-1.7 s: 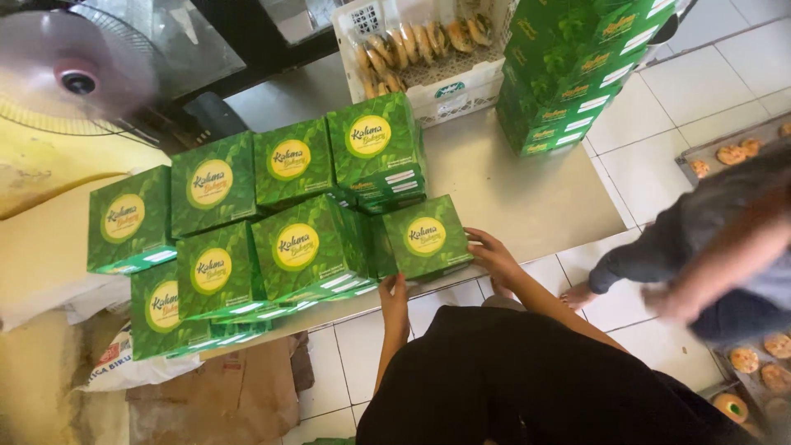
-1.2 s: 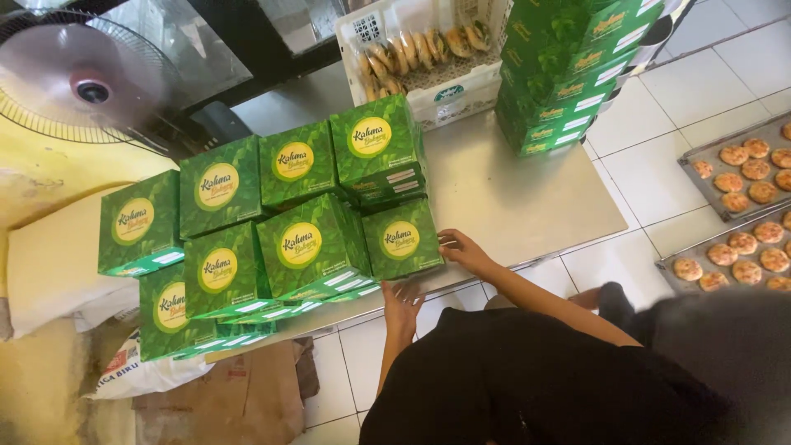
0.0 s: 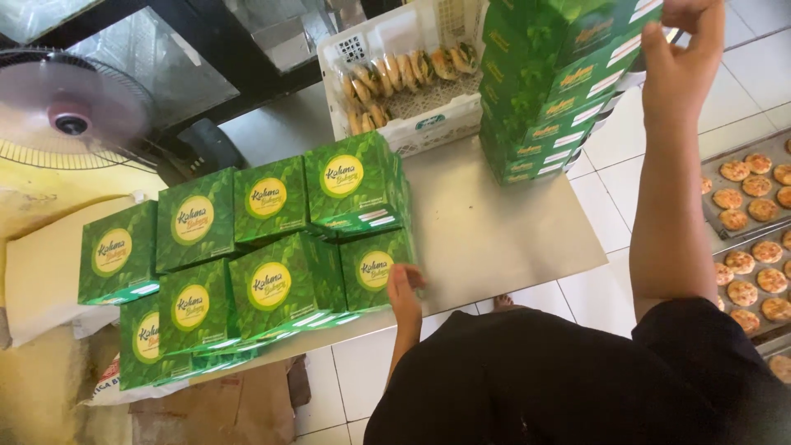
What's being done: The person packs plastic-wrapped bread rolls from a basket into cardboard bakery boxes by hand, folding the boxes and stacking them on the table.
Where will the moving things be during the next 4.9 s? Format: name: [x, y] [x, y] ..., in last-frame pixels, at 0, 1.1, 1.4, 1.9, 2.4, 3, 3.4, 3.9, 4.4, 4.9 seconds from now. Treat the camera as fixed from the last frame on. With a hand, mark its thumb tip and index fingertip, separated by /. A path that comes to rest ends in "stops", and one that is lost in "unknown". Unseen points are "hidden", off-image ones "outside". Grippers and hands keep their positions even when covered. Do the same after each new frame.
green bakery box: [581, 17] outside outside [532, 124] [491, 259] [469, 291] [447, 279] [418, 264] [414, 269] [420, 260]
left hand: [399, 269]/[413, 272] [462, 213]/[463, 209] [460, 214]/[462, 211] [436, 225]/[436, 218] [431, 278]/[387, 228] [423, 332]/[400, 272] [414, 330]/[388, 281] [402, 314]/[363, 281] [404, 315]/[371, 280] [393, 315]/[359, 279]
right hand: [646, 28]/[668, 13] outside outside [616, 64]/[622, 38] [489, 193]/[474, 199] [471, 278]/[447, 260] [444, 282]/[438, 267] [473, 250]/[455, 239] [463, 259]/[453, 241] [472, 248]/[458, 224]

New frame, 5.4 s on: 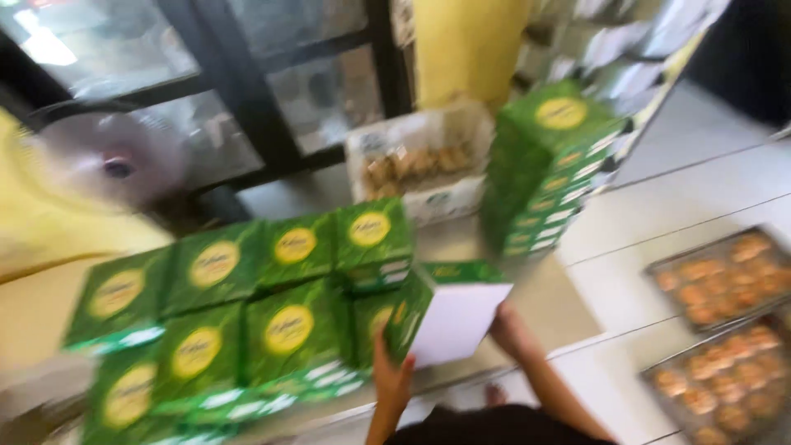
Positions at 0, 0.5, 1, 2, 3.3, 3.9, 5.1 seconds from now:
green bakery box: [445, 314] [463, 314] [478, 312] [485, 312] [478, 301] [482, 307] [470, 294]
left hand: [415, 357]/[384, 325] [428, 356]/[402, 322] [426, 346]/[414, 316] [420, 338]/[436, 335] [471, 330]/[433, 280] [466, 327]/[436, 288] [454, 321]/[418, 292]
right hand: [506, 306]/[481, 296] [528, 305]/[498, 288] [511, 302]/[496, 293] [546, 267]/[519, 260] [483, 305]/[463, 260] [481, 312]/[456, 270] [406, 197]/[406, 196]

